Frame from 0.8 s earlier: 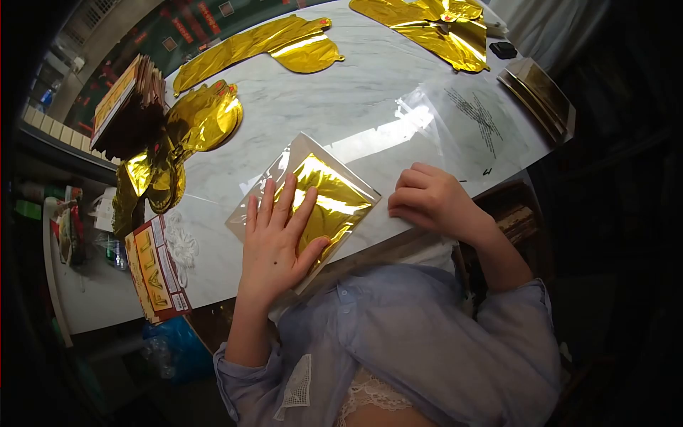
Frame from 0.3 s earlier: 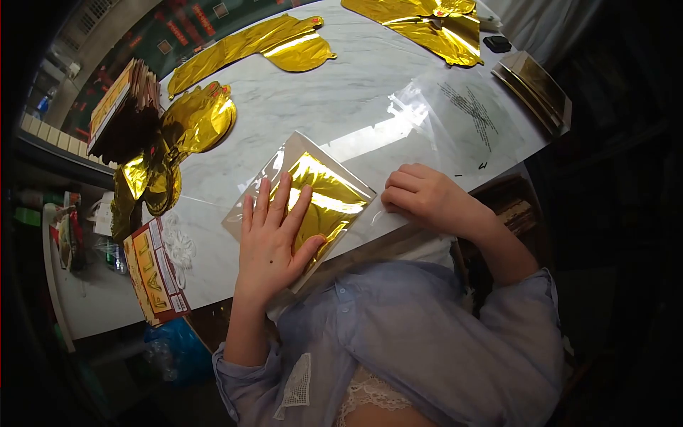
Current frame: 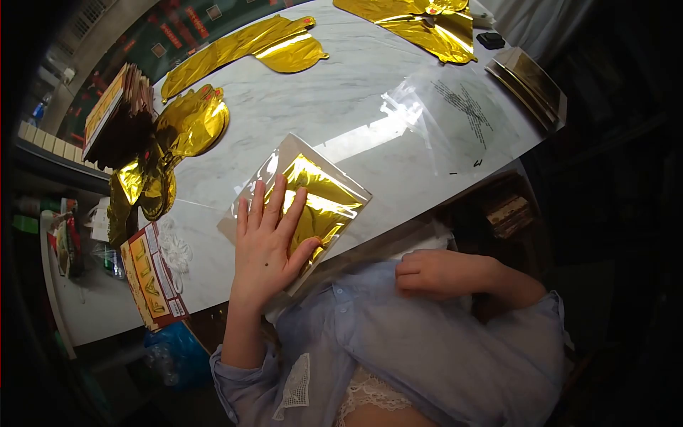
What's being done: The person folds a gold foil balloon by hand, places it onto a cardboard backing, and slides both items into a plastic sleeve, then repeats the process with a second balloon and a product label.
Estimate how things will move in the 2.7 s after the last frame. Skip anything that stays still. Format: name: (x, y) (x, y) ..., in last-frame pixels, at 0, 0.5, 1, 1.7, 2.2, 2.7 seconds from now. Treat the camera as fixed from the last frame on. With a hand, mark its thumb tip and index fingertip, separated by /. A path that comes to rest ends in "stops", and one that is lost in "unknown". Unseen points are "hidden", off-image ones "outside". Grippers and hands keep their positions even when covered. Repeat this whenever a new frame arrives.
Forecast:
clear plastic sleeve with folded gold balloon and cardboard backing: (296, 208) (302, 213) (296, 219) (298, 222) (291, 220) (395, 192)
left hand: (318, 240)/(301, 191) (315, 242)/(304, 192) (291, 258)/(287, 232) (294, 281)/(287, 288) (282, 282)/(273, 283) (237, 337)/(225, 338)
right hand: (411, 287)/(408, 281) (453, 196)/(457, 194) (391, 263)/(382, 240) (367, 227)/(378, 222) (346, 235)/(328, 214) (449, 210)/(446, 187)

